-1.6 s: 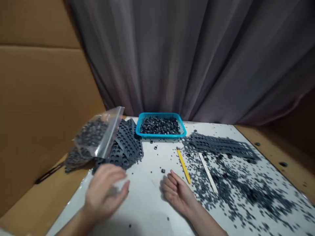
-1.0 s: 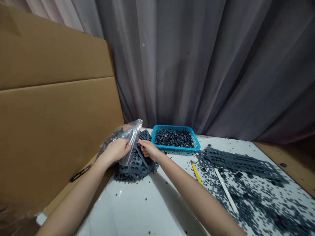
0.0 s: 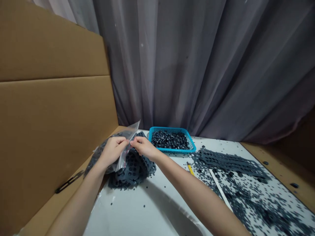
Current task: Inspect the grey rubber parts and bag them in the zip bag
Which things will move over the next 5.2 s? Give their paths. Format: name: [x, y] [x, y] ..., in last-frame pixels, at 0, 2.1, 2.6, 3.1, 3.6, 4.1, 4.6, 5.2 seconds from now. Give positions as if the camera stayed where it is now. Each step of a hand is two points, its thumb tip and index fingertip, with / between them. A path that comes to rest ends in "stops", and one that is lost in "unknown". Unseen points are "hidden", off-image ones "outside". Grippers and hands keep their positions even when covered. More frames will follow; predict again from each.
handful of grey rubber parts: hidden hidden [175, 134] [174, 134] [178, 130] [163, 147] [167, 150] [168, 150]
right hand: [130, 143]/[136, 147] [170, 141]/[170, 138] [171, 131]/[171, 129] [171, 130]/[171, 129] [174, 125]/[174, 124] [161, 147]/[161, 145] [167, 146]/[168, 147] [174, 144]/[178, 144]

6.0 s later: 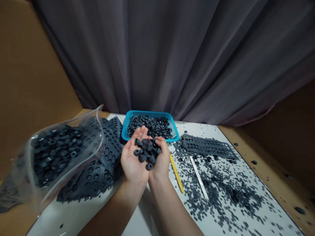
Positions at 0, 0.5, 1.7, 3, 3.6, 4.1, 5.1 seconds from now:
handful of grey rubber parts: [147, 151] [148, 152] [153, 152] [155, 153] [152, 153] [152, 154] [148, 153]
left hand: [131, 139]/[138, 129] [131, 139]/[139, 128] [157, 148]/[156, 137] [152, 139]/[155, 139] [146, 137]/[148, 137] [131, 139]/[141, 130] [140, 143]/[143, 138]
right hand: [157, 140]/[158, 139] [159, 141]/[159, 138] [165, 147]/[163, 129] [156, 147]/[163, 129] [158, 147]/[161, 132] [172, 146]/[166, 133] [158, 143]/[158, 139]

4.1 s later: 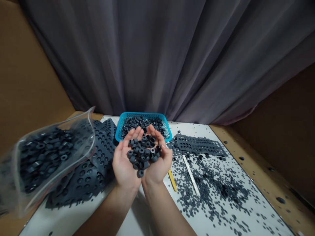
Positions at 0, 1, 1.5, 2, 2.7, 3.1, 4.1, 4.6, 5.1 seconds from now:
handful of grey rubber parts: [143, 154] [141, 153] [145, 160] [142, 160] [142, 167] stops
left hand: [122, 139]/[133, 130] [133, 144]/[136, 139] [139, 157]/[143, 148] [123, 150]/[133, 139] [112, 156]/[126, 136] [111, 156]/[126, 136] [112, 154]/[126, 136] [109, 157]/[125, 134] [103, 158]/[125, 135]
right hand: [162, 145]/[156, 133] [151, 143]/[151, 139] [153, 150]/[152, 148] [160, 154]/[154, 143] [171, 158]/[158, 141] [172, 158]/[159, 140] [172, 160]/[161, 138] [176, 160]/[161, 134] [176, 156]/[160, 134]

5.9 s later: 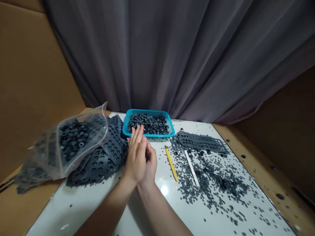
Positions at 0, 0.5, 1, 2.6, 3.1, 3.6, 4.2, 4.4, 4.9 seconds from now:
handful of grey rubber parts: hidden hidden hidden hidden [155, 116] [152, 114] [158, 111] [155, 116] [146, 130]
left hand: [143, 138]/[145, 127] [121, 135]/[128, 126] [146, 208]/[156, 209] [180, 200]/[186, 205] [179, 192]/[186, 201] [178, 187]/[183, 196] [155, 150]/[157, 149] [148, 145]/[151, 142] [137, 140]/[143, 139]

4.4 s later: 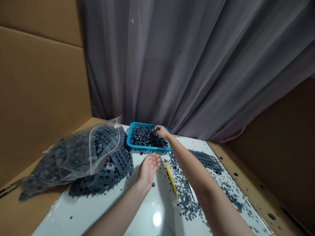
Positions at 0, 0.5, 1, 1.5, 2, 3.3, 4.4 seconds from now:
handful of grey rubber parts: [157, 130] [149, 142] [143, 160] [145, 160] [151, 161] stops
left hand: [152, 156]/[155, 154] [142, 151]/[147, 150] [140, 153]/[142, 150] [140, 153]/[142, 147] [141, 153]/[147, 144] [139, 151]/[144, 141] [144, 153]/[152, 152]
right hand: [152, 130]/[153, 128] [145, 143]/[144, 141] [142, 163]/[142, 161] [149, 158]/[149, 158] [165, 154]/[164, 157] [171, 157]/[170, 157] [165, 156]/[164, 152]

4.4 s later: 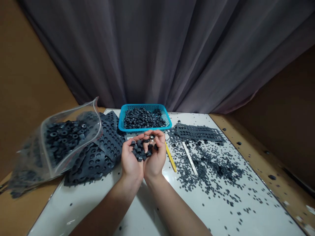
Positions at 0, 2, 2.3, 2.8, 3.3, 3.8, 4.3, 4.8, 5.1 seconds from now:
right hand: [156, 139]/[155, 135] [146, 139]/[140, 139] [141, 141]/[136, 141] [140, 141]/[134, 143] [148, 140]/[148, 134] [163, 139]/[153, 128] [169, 141]/[159, 124] [175, 144]/[162, 122] [176, 145]/[163, 122]

